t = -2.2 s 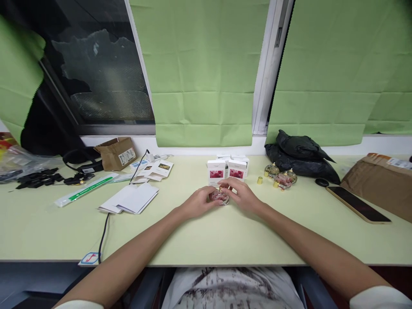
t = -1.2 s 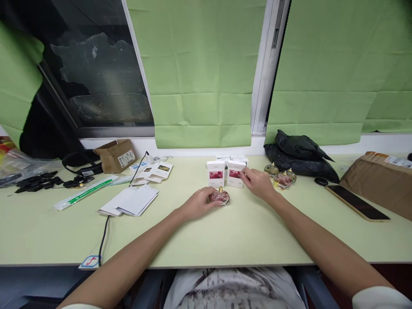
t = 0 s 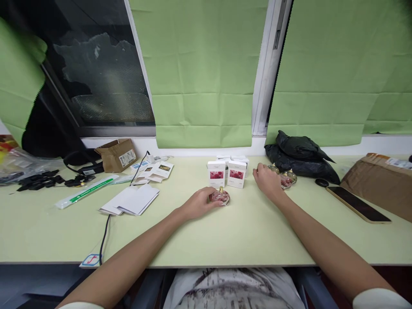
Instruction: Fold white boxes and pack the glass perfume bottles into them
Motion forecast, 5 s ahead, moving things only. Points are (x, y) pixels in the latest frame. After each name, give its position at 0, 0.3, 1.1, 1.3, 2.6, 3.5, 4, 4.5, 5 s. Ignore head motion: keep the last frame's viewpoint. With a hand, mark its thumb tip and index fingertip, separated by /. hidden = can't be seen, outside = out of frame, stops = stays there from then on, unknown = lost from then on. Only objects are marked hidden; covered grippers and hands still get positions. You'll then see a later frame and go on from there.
gold bottle cap: hidden (241, 171) (221, 190) (221, 191) (220, 189) (226, 187) stops
left hand: (223, 203)/(215, 202) (223, 202)/(215, 202) (223, 202)/(218, 202) (223, 202)/(217, 202) (223, 202)/(217, 202) (209, 182)/(205, 182) (212, 184)/(214, 180) (210, 185)/(214, 178) (212, 188)/(204, 171)
right hand: (256, 170)/(259, 170) (244, 172)/(241, 167) (224, 189)/(220, 187) (224, 190)/(220, 189) (222, 194)/(219, 191) (225, 194)/(225, 186) stops

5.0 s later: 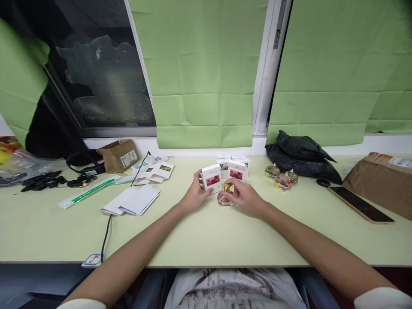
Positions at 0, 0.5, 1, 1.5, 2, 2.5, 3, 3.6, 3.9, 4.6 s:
pink glass perfume bottle: (225, 198) (225, 199) (225, 199) (223, 193) (226, 182) (225, 186) (222, 186) stops
gold bottle cap: (227, 187) (227, 187) (227, 188) (230, 188) (240, 182) (238, 184) (233, 186) (230, 187) (229, 187) (229, 183)
white box with red flower picture: (212, 179) (214, 179) (215, 180) (215, 181) (221, 187) stops
left hand: (213, 188)/(205, 171) (212, 186)/(210, 178) (205, 184)/(210, 177) (202, 185)/(210, 177) (207, 190)/(218, 182) (210, 192)/(218, 183) (210, 191)/(218, 183) (210, 193)/(218, 185) (211, 193)/(219, 185) (216, 193)/(220, 185)
right hand: (225, 194)/(225, 187) (225, 194)/(226, 189) (225, 194)/(227, 190) (227, 194)/(228, 187) (237, 186)/(238, 177) (235, 189)/(236, 180) (230, 191)/(229, 183) (228, 193)/(225, 184) (228, 192)/(225, 184) (230, 189)/(224, 175)

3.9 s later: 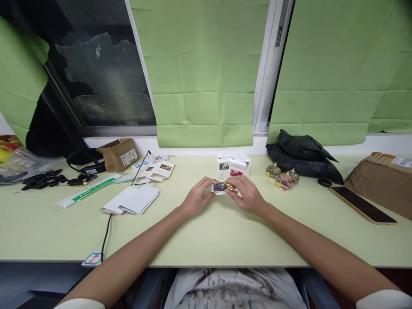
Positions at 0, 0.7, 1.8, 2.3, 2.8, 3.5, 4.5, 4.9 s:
pink glass perfume bottle: (220, 187) (221, 184) (224, 183) (227, 179) hidden hidden hidden hidden
gold bottle cap: (230, 186) (230, 183) (235, 182) (238, 175) (232, 173) (227, 175) hidden hidden
white box with red flower picture: (219, 189) (221, 187) (223, 185) (224, 184) (227, 192) stops
left hand: (211, 193)/(219, 185) (217, 192)/(220, 185) (216, 190)/(219, 180) (217, 191)/(219, 177) (224, 194)/(222, 183) stops
right hand: (228, 192)/(225, 184) (231, 189)/(225, 174) (235, 187)/(230, 178) (239, 179)/(235, 170) (235, 183)/(235, 169) (231, 186)/(226, 173) (226, 191)/(225, 180) (227, 191)/(225, 182)

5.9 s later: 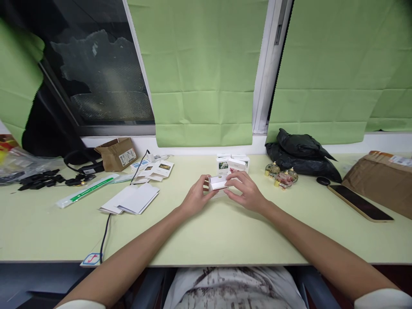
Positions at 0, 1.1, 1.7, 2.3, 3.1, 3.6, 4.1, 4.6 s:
right hand: (228, 191)/(225, 187) (227, 191)/(223, 178) (225, 192)/(223, 181) (230, 182)/(234, 170) (233, 180)/(229, 180) stops

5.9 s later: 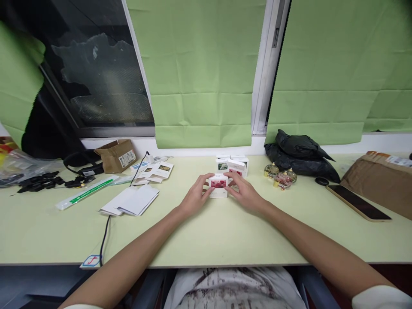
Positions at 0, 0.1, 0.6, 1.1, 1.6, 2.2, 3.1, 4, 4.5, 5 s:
white box with red flower picture: (218, 185) (218, 184) (218, 183) (207, 176) stops
white box with red flower picture: (236, 169) (236, 169) (236, 169) (236, 169) (236, 174) (234, 176) (220, 190) (223, 185) (237, 175) (235, 175)
left hand: (213, 187)/(214, 175) (214, 188)/(210, 174) (214, 191)/(212, 184) (203, 183)/(202, 175) (205, 179)/(195, 168) (210, 185)/(210, 184) (219, 194)/(215, 188) (216, 195)/(216, 185) (215, 193)/(217, 186) (215, 193)/(217, 188)
right hand: (227, 188)/(224, 175) (228, 189)/(224, 174) (227, 190)/(226, 186) (235, 180)/(233, 180) (238, 175)/(247, 162) (236, 178)/(239, 172) (225, 193)/(222, 182) (231, 186)/(230, 178) (239, 178)/(239, 172) (263, 161)/(265, 163)

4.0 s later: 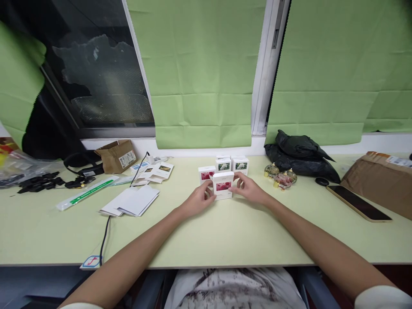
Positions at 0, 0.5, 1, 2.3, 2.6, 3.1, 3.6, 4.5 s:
white box with red flower picture: (223, 185) (237, 175) (235, 176) (235, 176) (232, 177) (231, 176) (231, 171) (231, 171)
pink glass perfume bottle: (283, 181) (283, 181) hidden (256, 188) (248, 195) (240, 202) (237, 202) (224, 201)
left hand: (216, 195)/(216, 185) (215, 194)/(217, 186) (215, 194)/(217, 189) (216, 195)/(217, 193) (217, 196)/(217, 196) (221, 200)/(223, 197) (224, 205)/(223, 200) (226, 209)/(221, 204)
right hand: (231, 187)/(230, 178) (239, 179)/(239, 173) (263, 161)/(265, 164) (250, 170)/(252, 177) (243, 174)/(246, 184) (234, 184)/(236, 193) (232, 184)/(233, 192) (227, 187)/(224, 188)

